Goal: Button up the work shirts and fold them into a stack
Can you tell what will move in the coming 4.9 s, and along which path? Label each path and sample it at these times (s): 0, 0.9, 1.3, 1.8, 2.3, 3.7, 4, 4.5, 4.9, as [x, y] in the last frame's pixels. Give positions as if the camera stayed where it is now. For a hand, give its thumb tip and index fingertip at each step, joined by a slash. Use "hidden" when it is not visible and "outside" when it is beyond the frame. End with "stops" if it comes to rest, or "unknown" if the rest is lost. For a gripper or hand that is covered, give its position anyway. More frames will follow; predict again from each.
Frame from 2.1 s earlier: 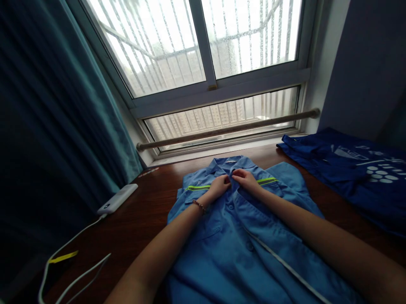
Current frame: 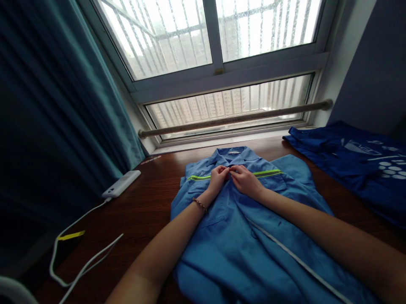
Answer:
light blue work shirt with neon yellow stripe: [242, 219] [242, 220] [243, 220] [243, 219] [242, 219] [242, 205] stops
left hand: [231, 169]/[229, 170] [229, 168]/[222, 167] [229, 169]/[224, 166] [231, 170]/[223, 166] [233, 171]/[226, 165] [234, 175]/[232, 168] [236, 184]/[235, 184] [234, 182]/[229, 180] [237, 182]/[232, 181]
right hand: [232, 177]/[227, 175] [236, 171]/[229, 170] [236, 170]/[230, 168] [236, 172]/[230, 169] [239, 171]/[232, 166] [240, 177]/[238, 177] [242, 178]/[239, 176] [241, 184]/[238, 187] [238, 182]/[237, 188]

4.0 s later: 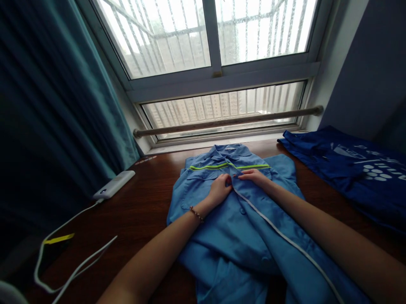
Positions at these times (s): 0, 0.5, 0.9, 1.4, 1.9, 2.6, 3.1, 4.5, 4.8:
left hand: [232, 185]/[231, 185] [230, 183]/[225, 181] [233, 183]/[228, 182] [232, 184]/[228, 181] [232, 184]/[231, 183] [230, 182]/[225, 179] [230, 181]/[224, 178] [233, 183]/[230, 173] [234, 183]/[232, 177]
right hand: [238, 179]/[235, 177] [237, 185]/[234, 188] [234, 183]/[233, 189] [236, 176]/[235, 185] [234, 183]/[233, 183] [233, 187]/[232, 183] [232, 186]/[232, 182] [233, 181]/[231, 179] [234, 181]/[232, 182]

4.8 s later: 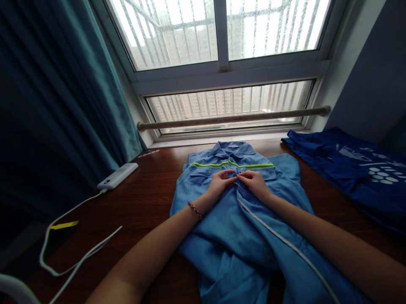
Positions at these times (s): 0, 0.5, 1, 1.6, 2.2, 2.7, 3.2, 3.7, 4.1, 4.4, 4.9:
light blue work shirt with neon yellow stripe: [241, 206] [241, 207] [242, 205] [240, 191] [238, 192] [236, 197] stops
left hand: [238, 179]/[236, 173] [237, 174]/[236, 175] [234, 174]/[235, 169] [237, 170]/[232, 155] [232, 192]/[229, 190] [235, 193]/[231, 193] [235, 191]/[232, 190] [234, 188]/[229, 190] [234, 190]/[226, 185] [234, 191]/[225, 183] [238, 194]/[228, 184]
right hand: [238, 177]/[236, 178] [238, 180]/[236, 179] [238, 187]/[242, 185] [249, 180]/[243, 171] [252, 173]/[245, 177] [238, 190]/[236, 200] [238, 195]/[231, 194] [235, 200]/[230, 197] [239, 192]/[232, 191] [239, 187]/[235, 190] [236, 191]/[242, 185]

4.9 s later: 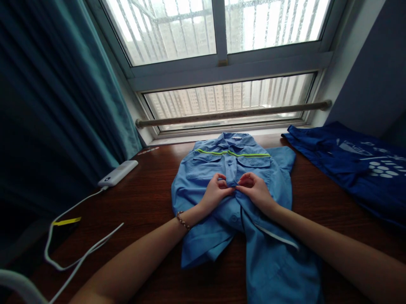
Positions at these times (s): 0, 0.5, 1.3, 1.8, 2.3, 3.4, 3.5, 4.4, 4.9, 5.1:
left hand: [236, 189]/[227, 180] [234, 188]/[233, 189] [222, 172]/[220, 174] [234, 197]/[238, 199] [237, 207]/[236, 206] [236, 188]/[231, 184] [236, 188]/[232, 184] [236, 190]/[233, 187] [237, 184]/[235, 190] [237, 188]/[230, 186]
right hand: [235, 187]/[241, 181] [237, 187]/[245, 181] [244, 218]/[246, 213] [251, 181]/[243, 178] [254, 178]/[253, 175] [242, 181]/[244, 176] [241, 181]/[244, 175] [238, 184]/[235, 181] [237, 193]/[234, 191] [236, 191]/[236, 189]

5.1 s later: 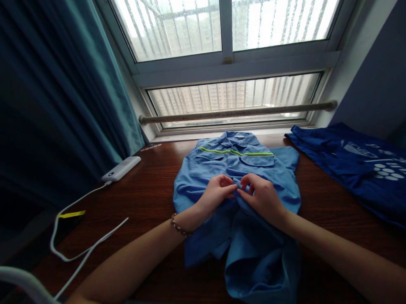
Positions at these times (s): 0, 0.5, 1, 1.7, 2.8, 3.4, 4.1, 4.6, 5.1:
left hand: [242, 185]/[234, 184] [235, 184]/[230, 182] [235, 187]/[231, 180] [241, 187]/[233, 180] [234, 184]/[230, 180] [236, 209]/[238, 212] [229, 181]/[231, 165] [257, 221]/[255, 219] [249, 233]/[248, 225]
right hand: [241, 189]/[241, 187] [238, 187]/[240, 182] [239, 187]/[241, 182] [240, 179]/[241, 186] [262, 178]/[256, 174] [272, 155]/[272, 153] [268, 159]/[272, 153] [259, 164]/[259, 160] [256, 167]/[256, 165]

